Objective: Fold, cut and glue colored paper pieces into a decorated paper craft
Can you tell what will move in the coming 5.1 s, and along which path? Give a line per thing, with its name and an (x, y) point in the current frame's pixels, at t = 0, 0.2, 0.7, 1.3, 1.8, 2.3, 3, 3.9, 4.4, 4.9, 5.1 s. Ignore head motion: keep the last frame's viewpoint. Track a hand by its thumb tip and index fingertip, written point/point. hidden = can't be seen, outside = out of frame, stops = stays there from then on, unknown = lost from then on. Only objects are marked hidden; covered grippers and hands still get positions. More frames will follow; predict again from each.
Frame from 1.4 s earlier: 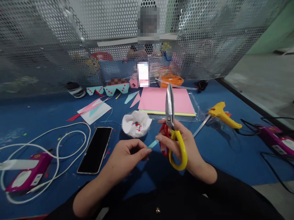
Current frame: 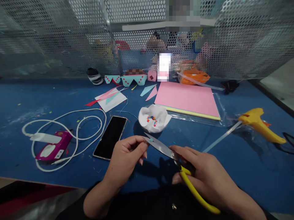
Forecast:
yellow and red handled scissors: (178, 163) (178, 162) (179, 163) (191, 150) (172, 125) (189, 127) (188, 138) (181, 149) stops
light blue paper strip: (148, 140) (149, 140) (150, 142) (148, 141) (156, 138) (147, 127) (150, 126) (152, 123) stops
white paper bowl of colored bits: (153, 119) (153, 119) (153, 119) (153, 119) (153, 119) (154, 118) (158, 125) stops
left hand: (149, 141)/(152, 143) (150, 142)/(153, 144) (152, 144)/(153, 147) (150, 142)/(151, 141) (160, 138)/(159, 132) (146, 127)/(147, 133) (152, 128)/(151, 132) (153, 122)/(152, 126) (152, 123)/(152, 128) stops
right hand: (169, 176)/(167, 149) (169, 177)/(167, 154) (171, 178)/(169, 161) (178, 154)/(175, 141) (159, 137)/(158, 120) (178, 129)/(176, 122) (175, 142)/(172, 132) (178, 168)/(171, 148) (173, 163)/(168, 146) (174, 164)/(167, 147) (174, 163)/(167, 145)

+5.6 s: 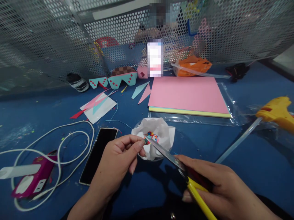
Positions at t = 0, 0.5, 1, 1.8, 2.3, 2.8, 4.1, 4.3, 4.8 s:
right hand: (180, 191)/(168, 166) (183, 193)/(170, 166) (182, 193)/(169, 164) (181, 189)/(170, 166) (181, 187)/(171, 170) (183, 197)/(171, 163) (182, 190)/(172, 174) (183, 189)/(172, 172) (182, 188)/(176, 180)

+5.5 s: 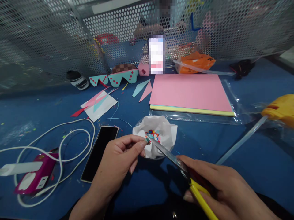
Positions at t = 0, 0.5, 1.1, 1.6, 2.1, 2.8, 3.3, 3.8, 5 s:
left hand: (147, 140)/(148, 143) (144, 138)/(143, 139) (145, 140)/(146, 140) (145, 138)/(147, 142) (145, 139)/(145, 141) (146, 138)/(146, 139) (146, 139)/(146, 138) (146, 139)/(146, 139) (146, 139)/(147, 141)
right hand: (185, 189)/(175, 175) (186, 196)/(177, 162) (183, 187)/(171, 165) (185, 189)/(173, 167) (185, 182)/(175, 168) (184, 187)/(170, 162) (183, 188)/(171, 167) (183, 190)/(172, 167) (184, 185)/(171, 166)

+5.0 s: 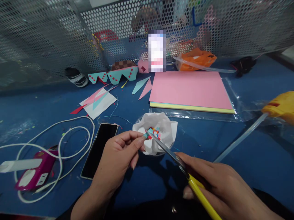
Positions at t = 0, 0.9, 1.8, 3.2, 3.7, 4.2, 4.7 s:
right hand: (183, 181)/(171, 162) (185, 189)/(170, 161) (183, 183)/(171, 161) (181, 183)/(169, 160) (181, 183)/(170, 164) (182, 181)/(172, 164) (181, 192)/(172, 158)

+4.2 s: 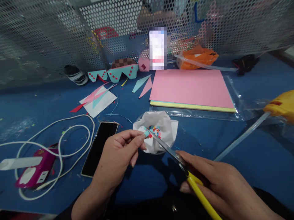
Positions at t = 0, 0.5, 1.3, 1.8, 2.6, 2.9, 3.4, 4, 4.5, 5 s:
light blue paper strip: (146, 134) (143, 130) (146, 134) (146, 134) (146, 133) (146, 134) (146, 135) (146, 134) (147, 132) (152, 130)
left hand: (146, 134)/(146, 139) (144, 131)/(144, 135) (146, 133)/(147, 138) (146, 133)/(147, 140) (144, 133)/(145, 138) (145, 134)/(146, 141) (146, 132)/(146, 142) (146, 133)/(147, 140) (147, 132)/(147, 138) (151, 131)/(151, 138)
right hand: (182, 180)/(173, 162) (181, 191)/(173, 157) (181, 181)/(169, 161) (181, 180)/(170, 161) (182, 183)/(170, 158) (182, 181)/(169, 161) (181, 182)/(172, 162) (182, 181)/(171, 162) (185, 183)/(179, 172) (185, 199)/(176, 162)

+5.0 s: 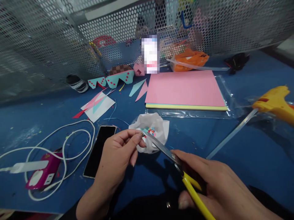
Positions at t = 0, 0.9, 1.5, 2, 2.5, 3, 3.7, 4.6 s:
right hand: (177, 195)/(168, 160) (176, 181)/(169, 164) (179, 181)/(175, 172) (174, 194)/(169, 167) (176, 183)/(170, 168) (178, 181)/(170, 162) (180, 190)/(171, 164) (176, 183)/(168, 166)

